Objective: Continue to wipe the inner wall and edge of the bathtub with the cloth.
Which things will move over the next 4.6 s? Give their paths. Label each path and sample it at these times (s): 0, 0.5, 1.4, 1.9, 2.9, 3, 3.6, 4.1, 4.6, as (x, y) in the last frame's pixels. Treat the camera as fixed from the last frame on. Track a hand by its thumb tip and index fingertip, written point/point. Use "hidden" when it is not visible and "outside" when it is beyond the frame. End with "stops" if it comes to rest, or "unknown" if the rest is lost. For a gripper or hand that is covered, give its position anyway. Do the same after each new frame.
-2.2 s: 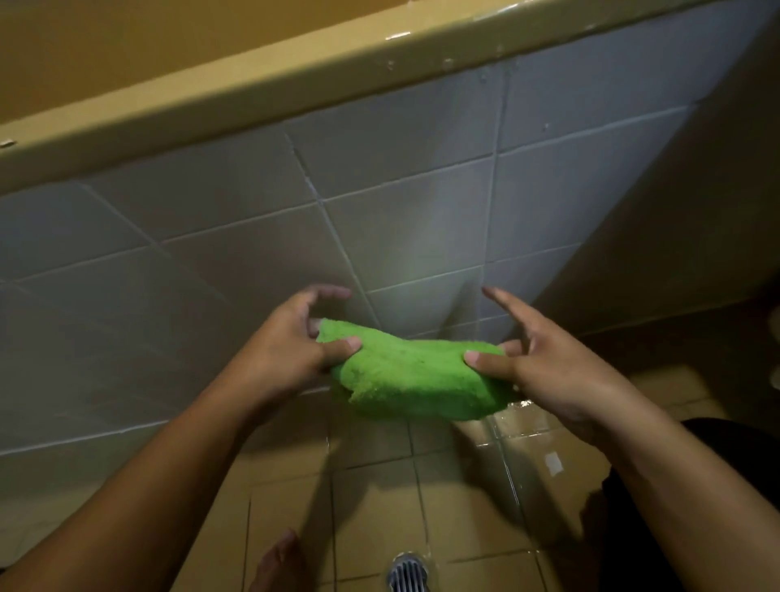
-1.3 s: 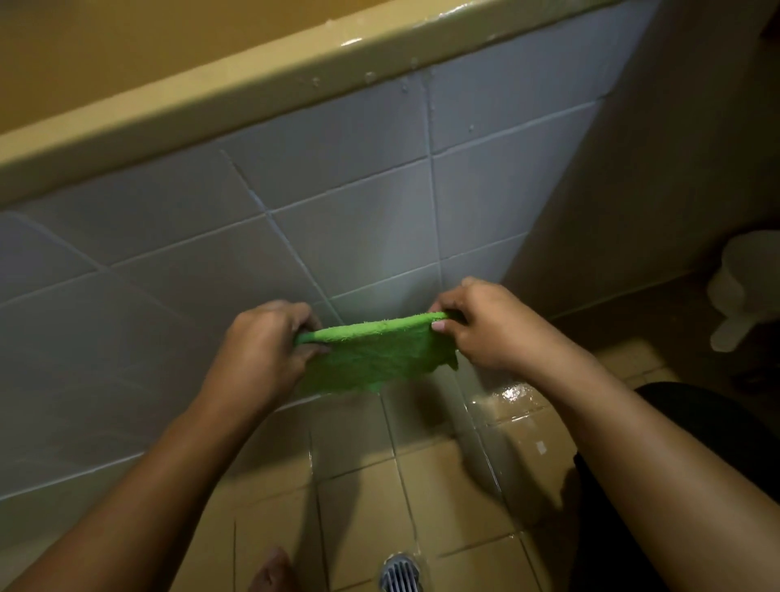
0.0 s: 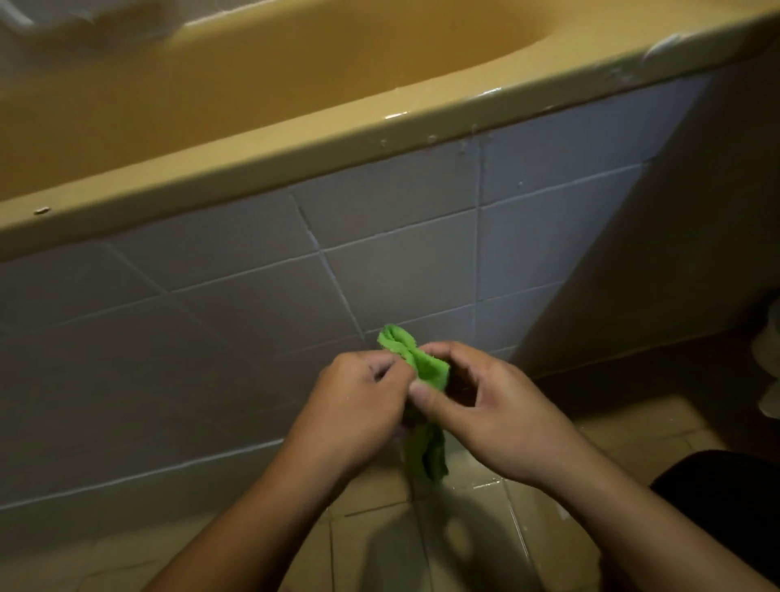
green cloth: (422, 388) (467, 389) (462, 226) (423, 100) outside (566, 51) (684, 20) (630, 32) (435, 88)
left hand: (405, 367)/(423, 390) (444, 387)/(414, 314) (452, 238)/(424, 175) (368, 14)/(403, 52) (541, 21)/(512, 2) (589, 20)/outside (765, 41)/outside (710, 55)/outside (500, 115)/(465, 48)
right hand: (412, 386)/(409, 361) (492, 305)/(477, 277) (501, 219)/(516, 147) (389, 127)/(404, 59) (523, 77)/(507, 14) (596, 64)/(577, 5) (751, 68)/outside (731, 71)/outside (546, 85)/(537, 40)

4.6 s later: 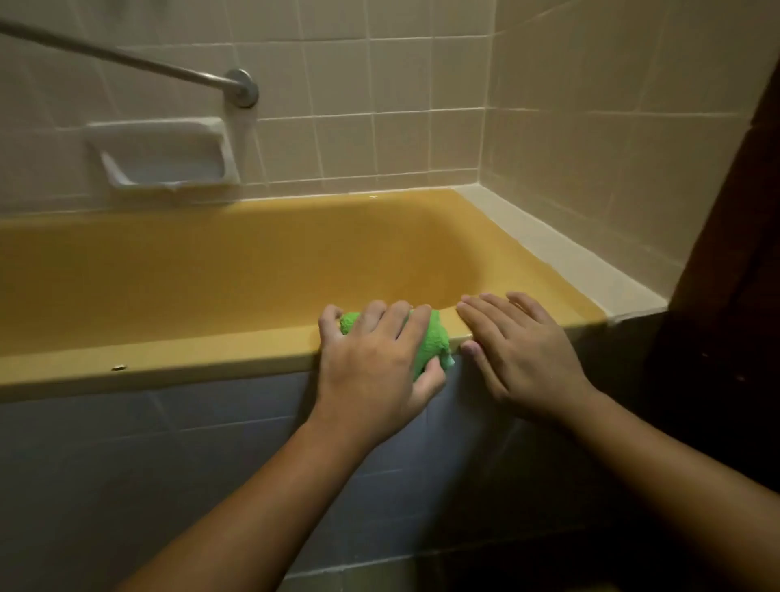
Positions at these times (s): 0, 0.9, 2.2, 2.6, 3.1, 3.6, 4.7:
green cloth: (400, 332) (212, 351) outside outside outside outside outside
left hand: (436, 358)/(421, 311) (257, 351)/(247, 327) outside outside outside outside outside
right hand: (469, 338)/(467, 305) (294, 345)/(311, 335) outside outside outside outside outside

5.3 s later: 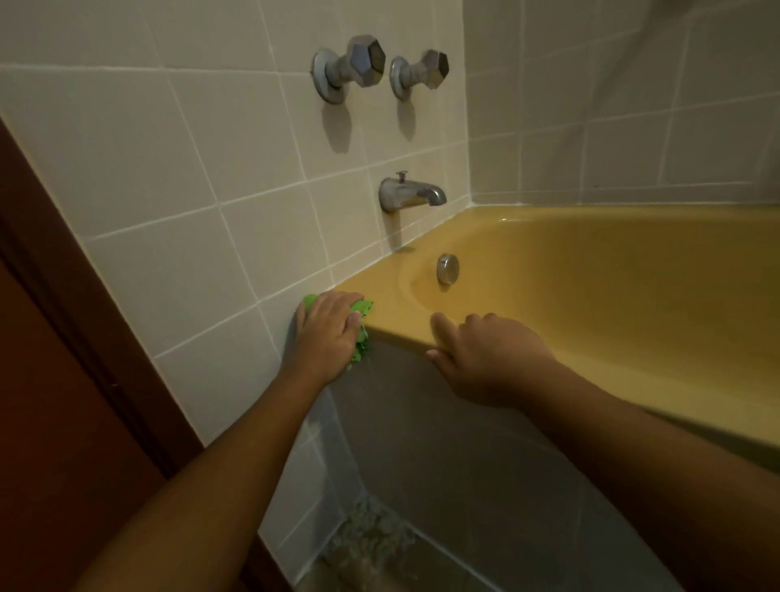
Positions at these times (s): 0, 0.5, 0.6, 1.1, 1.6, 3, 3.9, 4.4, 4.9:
green cloth: (347, 322) (457, 363) (464, 362) (638, 409) outside hidden hidden hidden hidden
left hand: (353, 312)/(360, 303) (460, 384)/(475, 310) (463, 383)/(481, 310) (635, 454)/(652, 361) outside unknown
right hand: (427, 347)/(439, 316) (575, 397)/(594, 369) (592, 401)/(612, 373) (762, 455)/(726, 379) outside unknown

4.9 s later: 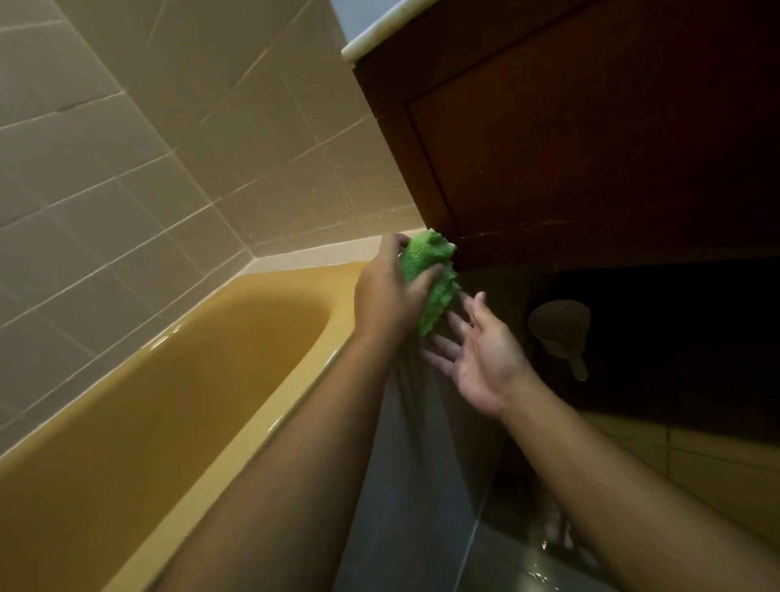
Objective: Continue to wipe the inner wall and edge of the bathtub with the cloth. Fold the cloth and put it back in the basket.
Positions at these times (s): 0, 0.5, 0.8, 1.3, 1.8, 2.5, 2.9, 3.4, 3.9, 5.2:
green cloth: (431, 278) (461, 426) (446, 443) (427, 513) (444, 520) (432, 511) (330, 455) hidden hidden hidden
left hand: (439, 268)/(412, 247) (442, 406)/(436, 380) (405, 428)/(410, 419) (399, 455)/(409, 454) (395, 469)/(406, 461) (414, 481)/(410, 469) (189, 534)/(199, 459) unknown
right hand: (476, 295)/(451, 289) (461, 412)/(470, 370) (460, 424)/(464, 394) (455, 465)/(445, 437) (450, 482)/(433, 428) (437, 476)/(453, 393) (458, 310)/(480, 196) unknown

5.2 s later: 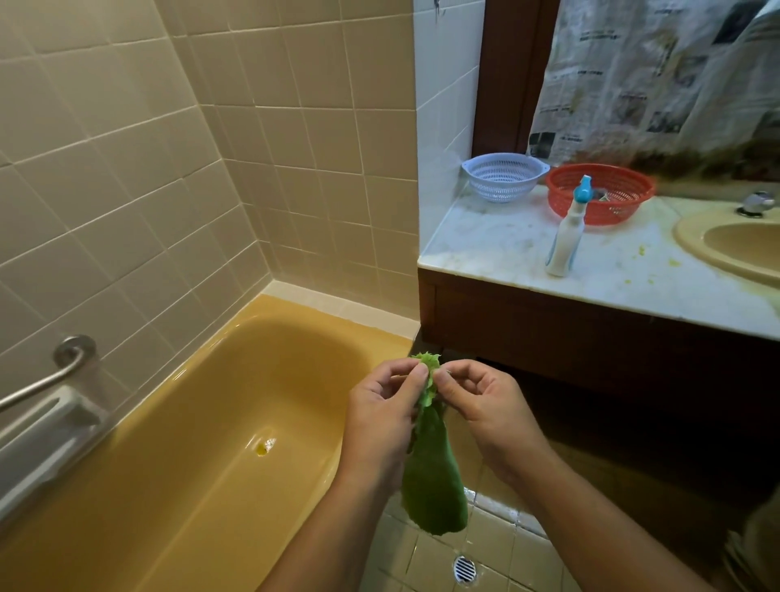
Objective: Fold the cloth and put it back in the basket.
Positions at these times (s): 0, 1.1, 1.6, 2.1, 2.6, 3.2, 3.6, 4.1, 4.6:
green cloth: (431, 458) (453, 413) (482, 331) (490, 252) (486, 254) (494, 251) stops
left hand: (425, 368)/(431, 364) (401, 365)/(389, 363) (444, 301)/(443, 285) (460, 210)/(450, 213) (463, 214)/(459, 210) (470, 207)/(473, 194) (485, 222)/(484, 212) (493, 216)/(491, 209) (460, 210)/(464, 202)
right hand: (437, 376)/(430, 377) (512, 392)/(516, 401) (530, 280)/(531, 288) (524, 234)/(523, 232) (538, 226)/(536, 224) (541, 223)/(552, 213) (526, 231)/(544, 228) (524, 222)/(536, 219) (509, 223)/(521, 215)

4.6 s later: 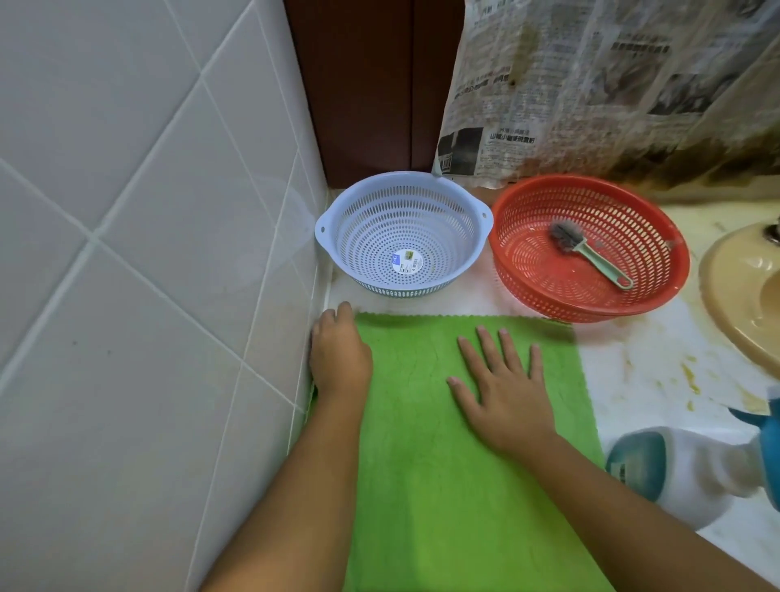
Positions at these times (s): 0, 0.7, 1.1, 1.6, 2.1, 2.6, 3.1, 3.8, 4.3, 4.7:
green cloth: (453, 449) (456, 452) (447, 448) (449, 454) (474, 462) (476, 473) (458, 475) (462, 452) (467, 441) (462, 448)
left hand: (342, 344)/(344, 313) (352, 328)/(354, 294) (376, 376)/(357, 347) (430, 444)/(413, 396) (457, 513)/(433, 467) (322, 562)/(308, 531) (313, 574)/(300, 569) (347, 525)/(338, 468) (349, 422)/(346, 386) (410, 368)/(394, 336)
right hand: (455, 376)/(465, 334) (456, 375)/(466, 333) (483, 418)/(497, 374) (502, 479)/(516, 419) (526, 528)/(528, 459) outside/(433, 534) (325, 458)/(333, 449) (337, 374)/(329, 340) (382, 376)/(376, 337) (462, 370)/(466, 335)

